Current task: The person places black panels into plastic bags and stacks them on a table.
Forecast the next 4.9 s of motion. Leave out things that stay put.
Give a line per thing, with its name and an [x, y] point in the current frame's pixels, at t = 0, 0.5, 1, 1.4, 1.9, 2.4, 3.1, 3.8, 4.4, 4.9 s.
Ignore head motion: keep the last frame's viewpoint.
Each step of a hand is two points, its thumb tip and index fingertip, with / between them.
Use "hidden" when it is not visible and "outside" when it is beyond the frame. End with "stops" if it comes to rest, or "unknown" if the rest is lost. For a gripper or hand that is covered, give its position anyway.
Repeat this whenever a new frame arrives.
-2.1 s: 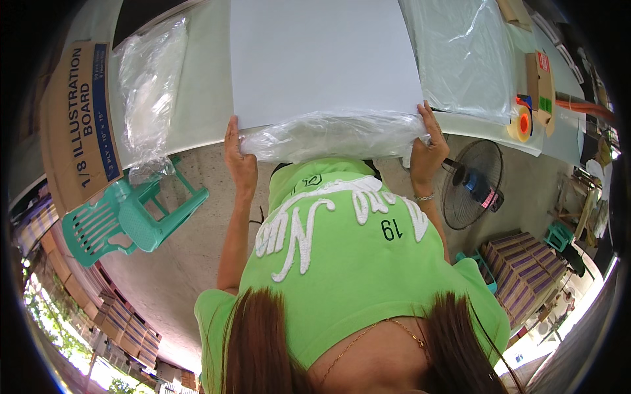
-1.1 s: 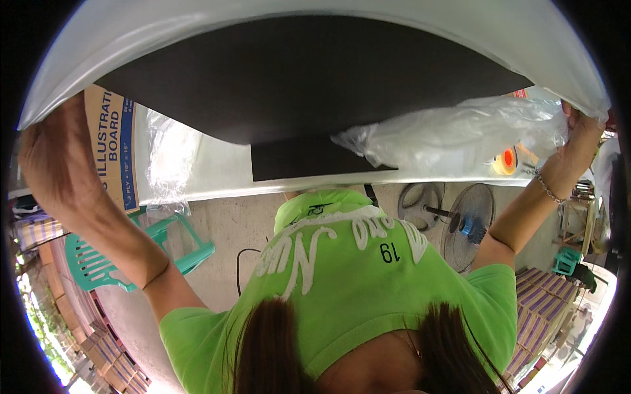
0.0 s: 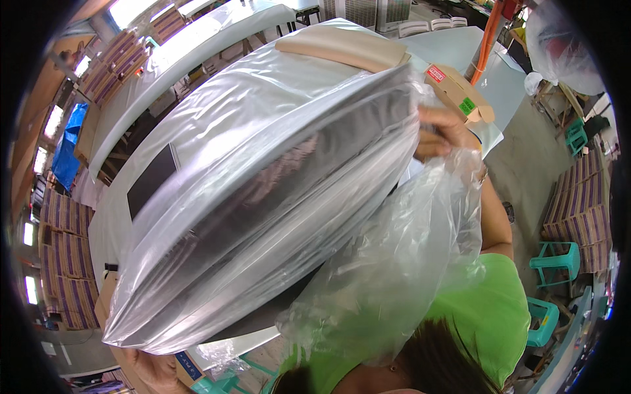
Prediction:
black and white panel: [266, 212] [281, 217] [406, 318] [418, 329] [419, 326] [364, 292] [377, 146] [371, 149] stops
clear plastic bag: [271, 217] [280, 227] [415, 322] [423, 334] [418, 326] [363, 292] [369, 133] [369, 149] stops
clear plastic bag: [394, 261] [394, 302] hidden hidden hidden hidden [400, 169] [430, 176] [344, 257] [297, 294]
left hand: [130, 344]/[130, 310] [172, 340]/[170, 322] [242, 329]/[238, 319] [262, 319]/[256, 310] [259, 341]/[245, 323] [278, 318]/[268, 309] [384, 202]/[350, 190] [434, 184]/[412, 166] [315, 295]/[288, 276] [256, 293]/[265, 290]
right hand: [417, 110]/[405, 108] [416, 164]/[416, 173] [406, 220]/[397, 222] [411, 220]/[402, 219] [414, 212]/[404, 205] [376, 231]/[376, 216] [444, 149]/[449, 143] [440, 119]/[400, 115] [354, 256]/[307, 196] [312, 296]/[266, 240]

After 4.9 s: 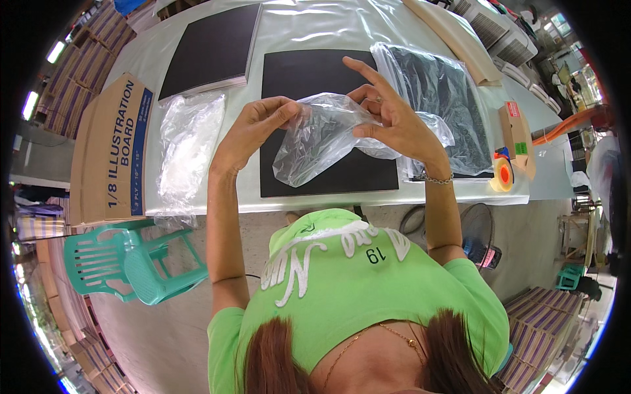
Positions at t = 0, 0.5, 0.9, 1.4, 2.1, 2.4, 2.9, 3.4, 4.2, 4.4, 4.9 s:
clear plastic bag: [335, 133] [318, 132] [314, 129] [311, 103] [313, 132] [328, 126] [321, 160] [375, 125] [323, 141] [376, 129] [360, 140]
left hand: [298, 107]/[302, 117] [298, 108]/[301, 110] [296, 104]/[292, 107] [236, 93]/[237, 94] [269, 145]/[288, 136] [273, 158]/[292, 169] [268, 104]/[290, 103] [321, 154]/[328, 144] [203, 105]/[226, 92] [265, 166]/[283, 167] [259, 177]/[276, 179]
right hand: [352, 140]/[350, 66] [314, 112]/[300, 80] [308, 106]/[298, 95] [339, 68]/[334, 70] [369, 92]/[350, 80] [398, 84]/[376, 73] [397, 157]/[358, 151] [500, 109]/[476, 76] [429, 145]/[388, 144] [502, 117]/[474, 81] [466, 105]/[433, 77]

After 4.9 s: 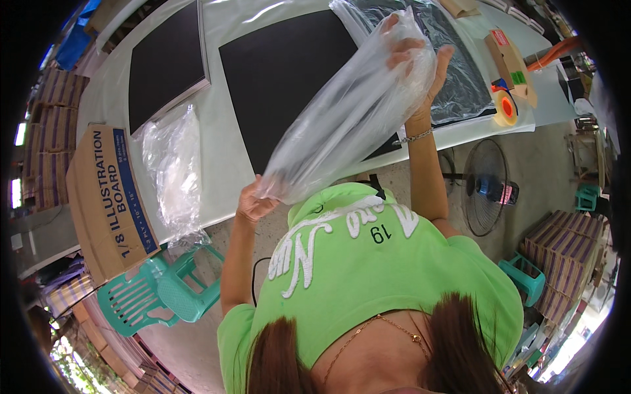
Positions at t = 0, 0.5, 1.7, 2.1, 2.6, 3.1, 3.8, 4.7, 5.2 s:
black and white panel: [296, 84] [296, 84] [320, 98] [327, 95] [265, 58] [232, 35] outside [376, 11] [388, 54]
clear plastic bag: [345, 113] [311, 142] [343, 173] [343, 162] [217, 75] [237, 18] outside [333, 57] [357, 87]
left hand: [253, 178]/[271, 173] [213, 173]/[209, 169] [272, 219]/[260, 186] [257, 213]/[257, 185] [118, 213]/[107, 202] unknown
right hand: [456, 48]/[410, 25] [415, 114]/[390, 96] [416, 156]/[403, 134] [425, 111]/[406, 94] outside unknown

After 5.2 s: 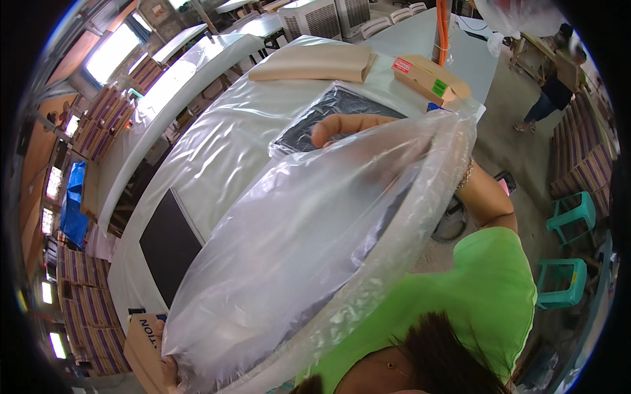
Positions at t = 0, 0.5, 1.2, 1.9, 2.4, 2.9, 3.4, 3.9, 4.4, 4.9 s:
black and white panel: [306, 251] [359, 277] [384, 293] [386, 289] [237, 205] [358, 151] [361, 151] [348, 164] stops
clear plastic bag: [315, 251] [364, 277] [389, 293] [386, 289] [237, 205] [358, 151] [361, 151] [348, 164] stops
left hand: [179, 348]/[179, 325] [251, 339]/[252, 324] [275, 311]/[273, 302] [264, 313]/[255, 309] [273, 317]/[259, 316] [359, 215]/[331, 210] [374, 206]/[344, 204] [315, 276]/[303, 273] [252, 368]/[254, 370] [257, 350]/[255, 347]
right hand: [363, 142]/[333, 146] [359, 205]/[345, 205] [359, 221]/[356, 214] [384, 217]/[377, 208] [353, 217]/[354, 205] [422, 130]/[425, 125] [415, 128]/[416, 123] [396, 135]/[390, 131] [301, 257]/[294, 261] outside

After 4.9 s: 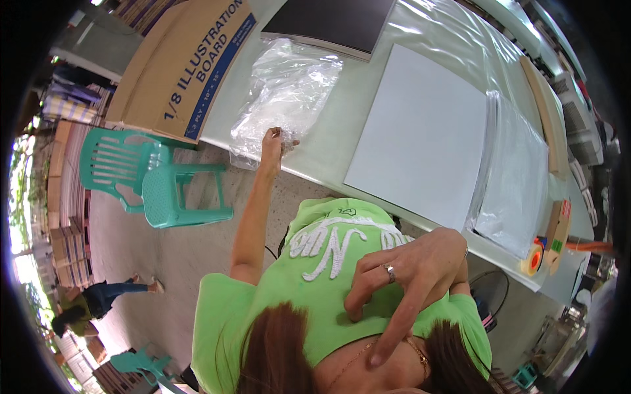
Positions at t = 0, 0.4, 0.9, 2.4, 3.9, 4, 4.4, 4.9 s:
clear plastic bag: hidden hidden [282, 100] [276, 121] [160, 167] [198, 134] [233, 172] [274, 135]
left hand: [284, 134]/[286, 130] [283, 126]/[279, 122] [271, 126]/[266, 120] [261, 161]/[262, 151] [60, 157]/[47, 157] [49, 145]/[54, 118] [110, 98]/[132, 99] [276, 108]/[253, 89]
right hand: [424, 337]/[376, 341] [386, 366]/[322, 359] [428, 311]/[393, 302] [285, 160]/[285, 150] [282, 116]/[277, 96] [287, 111]/[280, 96] [265, 64]/[248, 68] [247, 64]/[256, 65]

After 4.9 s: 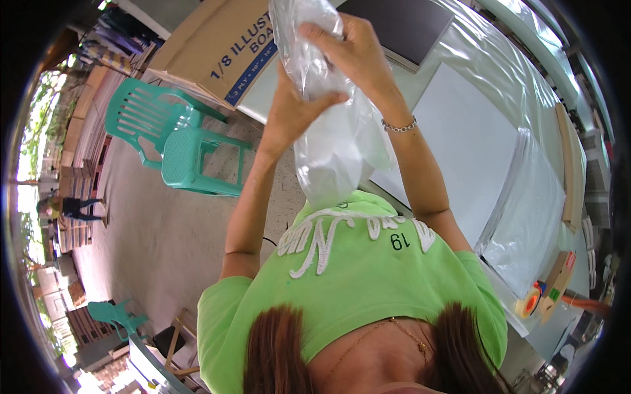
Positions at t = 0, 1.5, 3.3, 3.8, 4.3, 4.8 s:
clear plastic bag: [325, 108] [483, 197] [472, 262] [484, 260] [479, 235] [474, 242]
left hand: [336, 82]/[317, 62] [443, 166]/[441, 170] [476, 142]/[473, 145] [498, 226]/[490, 220] [482, 189]/[484, 169] [470, 177]/[463, 187]
right hand: [318, 38]/[323, 42] [531, 217]/[536, 221] [531, 326]/[536, 323] [497, 230]/[508, 223] [506, 227]/[505, 226] [520, 274]/[514, 256]

